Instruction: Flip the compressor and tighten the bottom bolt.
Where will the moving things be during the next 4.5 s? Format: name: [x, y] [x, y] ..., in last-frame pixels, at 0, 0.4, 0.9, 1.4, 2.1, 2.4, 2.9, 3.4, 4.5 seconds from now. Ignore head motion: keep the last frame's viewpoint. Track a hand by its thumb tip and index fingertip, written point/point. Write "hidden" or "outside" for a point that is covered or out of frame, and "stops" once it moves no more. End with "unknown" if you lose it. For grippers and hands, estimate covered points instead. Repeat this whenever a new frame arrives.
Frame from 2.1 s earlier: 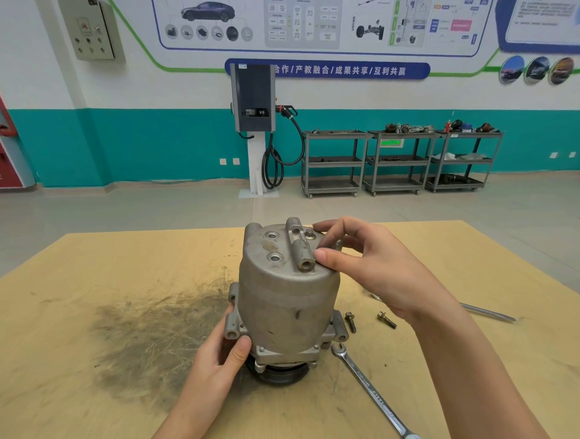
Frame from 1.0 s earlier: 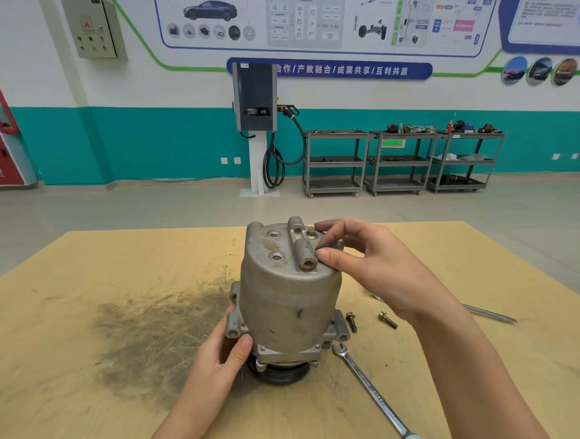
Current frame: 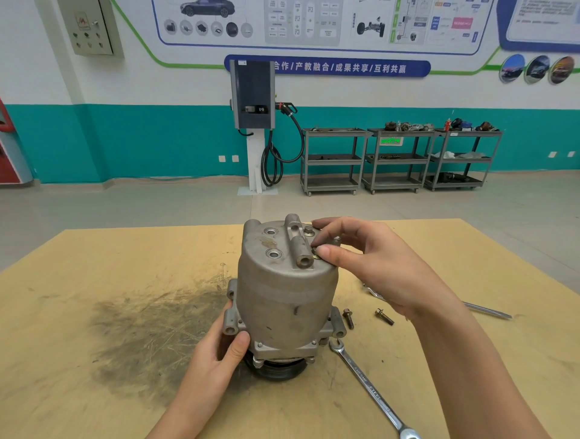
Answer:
silver open-end wrench: [371, 388] [371, 388] [361, 367] [480, 274] [399, 225] [381, 231] [390, 252] [396, 269] [389, 272]
right hand: [311, 251]/[308, 243] [351, 368]/[358, 352] [366, 366]/[350, 359] [434, 246]/[410, 272] [374, 212]/[357, 234] [367, 221]/[351, 240] [367, 234]/[346, 246] [370, 243]/[339, 252] [366, 245]/[351, 256]

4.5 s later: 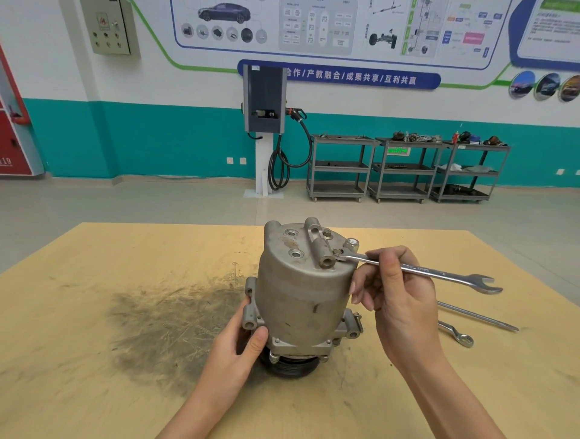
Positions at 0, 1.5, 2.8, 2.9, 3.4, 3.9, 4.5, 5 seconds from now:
silver open-end wrench: [417, 270] [412, 267] [409, 265] [411, 268] [414, 275] [413, 271] [429, 240] [409, 393]
brass-colored hex bolt: [338, 253] [338, 251] [339, 253] [340, 253] [340, 253] [341, 252] [249, 249] [249, 249]
right hand: [387, 247]/[369, 259] [393, 246]/[360, 254] [392, 246]/[360, 254] [392, 247]/[359, 255] [389, 253]/[361, 258] [390, 246]/[361, 257] [413, 220]/[379, 230] [392, 381]/[369, 366]

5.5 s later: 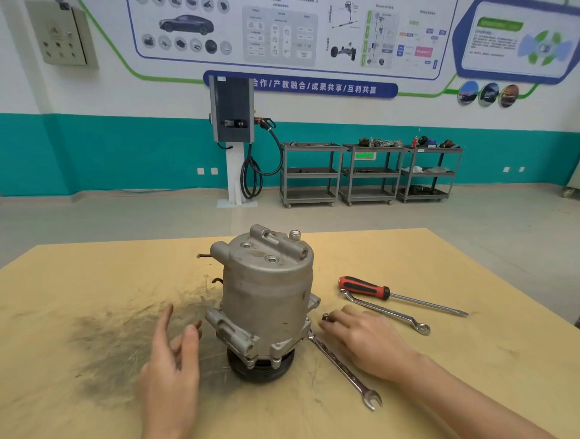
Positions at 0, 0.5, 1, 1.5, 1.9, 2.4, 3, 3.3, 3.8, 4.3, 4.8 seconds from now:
gray metal compressor: [265, 302] [264, 303] [257, 303] [256, 305] [257, 305] [250, 303] [250, 304] [257, 306] [268, 307] stops
brass-colored hex bolt: [327, 318] [324, 314] [301, 233] [277, 241] [276, 244] [264, 239] [262, 238] [263, 239] [281, 246] stops
left hand: [191, 332]/[176, 295] [214, 320]/[224, 302] [222, 346]/[208, 316] [222, 330]/[205, 296] [210, 316]/[246, 295] [192, 343]/[180, 322] [210, 327]/[236, 317] [214, 332]/[234, 324] [206, 343]/[226, 321] [212, 338]/[232, 316] [217, 329]/[229, 305]
right hand: [332, 338]/[318, 323] [320, 309]/[324, 307] [302, 229]/[297, 218] [276, 236]/[274, 227] [273, 244]/[271, 236] [267, 232]/[271, 232] [267, 235]/[259, 233] [262, 233]/[260, 234] [286, 243]/[281, 245] [284, 244]/[283, 243] [281, 244]/[284, 238]

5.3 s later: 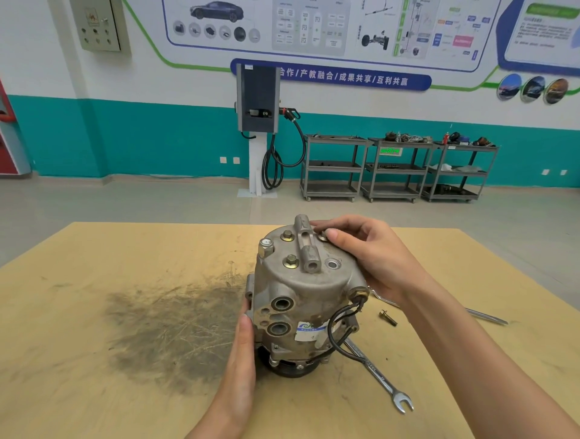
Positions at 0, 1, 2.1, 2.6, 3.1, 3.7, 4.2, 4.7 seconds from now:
right hand: [324, 236]/[315, 230] [313, 236]/[321, 232] [316, 238]/[326, 233] [317, 237]/[321, 231] [318, 238]/[316, 232] [315, 236]/[320, 233] [357, 293]/[362, 299] [342, 350]/[355, 346]

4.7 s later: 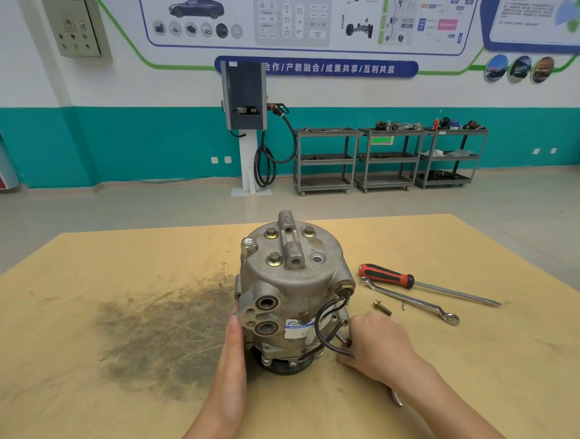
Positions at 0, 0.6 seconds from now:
silver open-end wrench: [367, 363] [372, 310]
right hand: [337, 344]/[351, 339] [363, 281]/[363, 298]

